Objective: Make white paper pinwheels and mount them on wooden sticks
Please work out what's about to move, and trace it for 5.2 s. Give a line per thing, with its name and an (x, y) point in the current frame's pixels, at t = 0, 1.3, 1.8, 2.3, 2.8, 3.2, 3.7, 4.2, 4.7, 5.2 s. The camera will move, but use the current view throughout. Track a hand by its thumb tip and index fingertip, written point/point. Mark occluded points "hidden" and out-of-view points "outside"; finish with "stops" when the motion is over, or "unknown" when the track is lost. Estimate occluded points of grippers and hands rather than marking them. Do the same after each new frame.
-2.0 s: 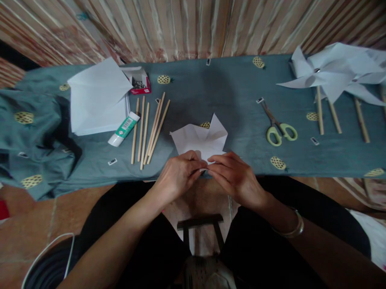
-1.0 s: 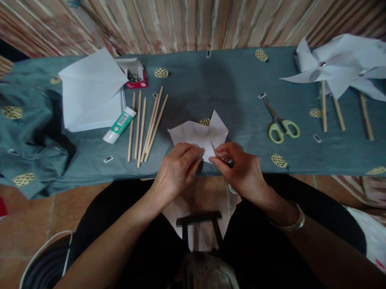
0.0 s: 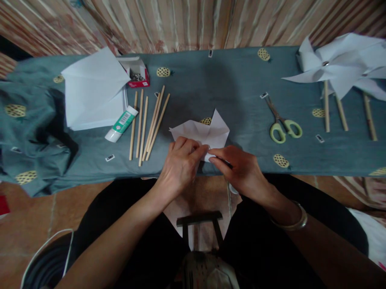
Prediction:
right hand: (211, 160)/(205, 157) (211, 158)/(205, 157) (210, 157)/(204, 157) (212, 157)/(205, 157) (214, 158)/(206, 157) (212, 157)/(204, 156) (212, 156)/(203, 157) (214, 158)/(204, 157) (219, 155)/(208, 151) (224, 151)/(210, 145)

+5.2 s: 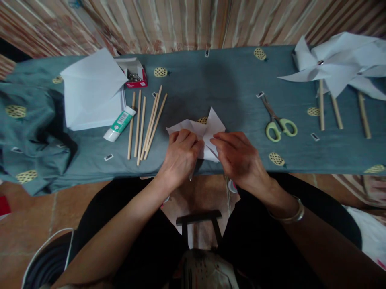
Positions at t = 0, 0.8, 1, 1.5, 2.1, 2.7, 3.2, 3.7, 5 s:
green and white glue tube: (120, 124) (120, 124) (120, 124) (120, 124) (118, 126) (187, 143) (238, 125) (215, 131) (221, 122)
left hand: (200, 146)/(202, 147) (199, 141)/(200, 145) (191, 138)/(202, 140) (171, 138)/(188, 130) (122, 134)/(110, 113) (175, 158)/(181, 147) (181, 156)/(186, 144) (190, 161)/(197, 153) (189, 161)/(197, 154)
right hand: (219, 150)/(206, 144) (219, 144)/(208, 137) (223, 144)/(212, 137) (205, 163)/(201, 160) (199, 169)/(200, 157) (198, 157)/(195, 138) (223, 131)/(225, 125) (202, 141)/(205, 133) (212, 122)/(213, 124)

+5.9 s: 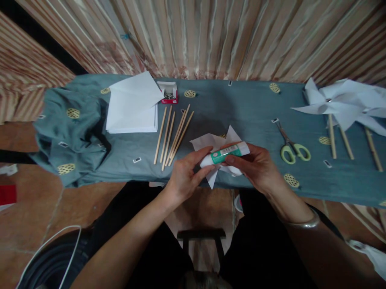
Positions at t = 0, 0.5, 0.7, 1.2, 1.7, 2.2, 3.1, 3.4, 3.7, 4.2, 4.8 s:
white paper pinwheel: (218, 145) (218, 145) (218, 145) (218, 145) (224, 150) (224, 151) (223, 151) stops
green and white glue tube: (224, 154) (157, 135) (147, 139) stops
left hand: (214, 167)/(213, 149) (158, 145)/(156, 137) (145, 147)/(141, 139) (187, 164)/(194, 148) (212, 177)/(225, 166) (214, 177)/(227, 166) (218, 178)/(225, 168) stops
right hand: (224, 158)/(224, 151) (245, 150)/(242, 142) (233, 172)/(233, 160) (231, 169)/(231, 154) (230, 172)/(223, 163) (229, 170)/(221, 162) (226, 170)/(221, 163) (225, 171)/(222, 162) (225, 171)/(220, 162) (226, 168)/(220, 160) (228, 165)/(221, 154)

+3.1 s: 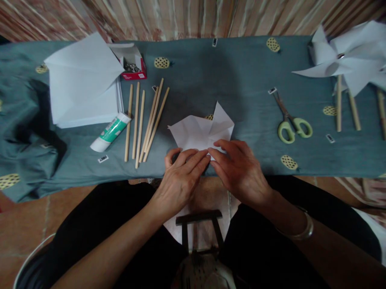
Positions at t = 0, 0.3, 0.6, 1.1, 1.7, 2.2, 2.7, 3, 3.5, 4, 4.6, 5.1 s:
left hand: (203, 171)/(211, 158) (203, 171)/(211, 157) (203, 171)/(211, 157) (203, 171)/(211, 159) (202, 171)/(211, 159) (190, 175)/(204, 159) (168, 147)/(163, 134) (170, 137)/(172, 127) (174, 137)/(178, 127) (187, 134)/(192, 130) (193, 145)/(198, 143) (200, 147)/(199, 144)
right hand: (213, 161)/(207, 152) (212, 161)/(208, 151) (212, 161)/(205, 151) (212, 159)/(205, 149) (215, 154)/(205, 142) (213, 151)/(205, 145) (214, 153)/(205, 143) (214, 153)/(203, 144) (214, 152)/(205, 143) stops

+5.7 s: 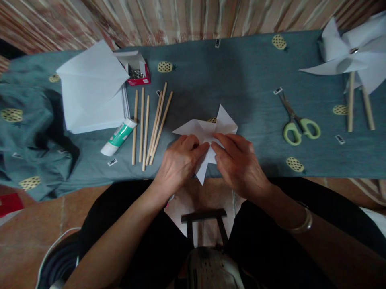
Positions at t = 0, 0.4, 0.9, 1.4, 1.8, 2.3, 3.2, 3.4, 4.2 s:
right hand: (218, 156)/(207, 146) (219, 156)/(208, 145) (218, 157)/(209, 143) (213, 155)/(204, 147) (210, 155)/(204, 150) (213, 156)/(202, 145) (230, 147)/(238, 138) (231, 144)/(229, 142) (217, 146)/(211, 148)

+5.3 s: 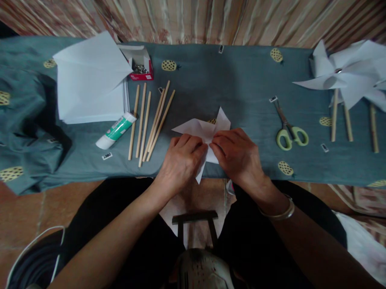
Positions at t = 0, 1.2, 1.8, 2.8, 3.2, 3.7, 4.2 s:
left hand: (206, 152)/(206, 150) (206, 153)/(207, 149) (206, 152)/(207, 149) (204, 155)/(207, 146) (204, 157)/(207, 147) (189, 141)/(172, 115) (215, 154)/(207, 147)
right hand: (214, 142)/(211, 149) (225, 137)/(220, 139) (222, 139)/(222, 119) (214, 140)/(217, 112) (209, 141)/(209, 119) (210, 138)/(213, 123) (211, 143)/(212, 131)

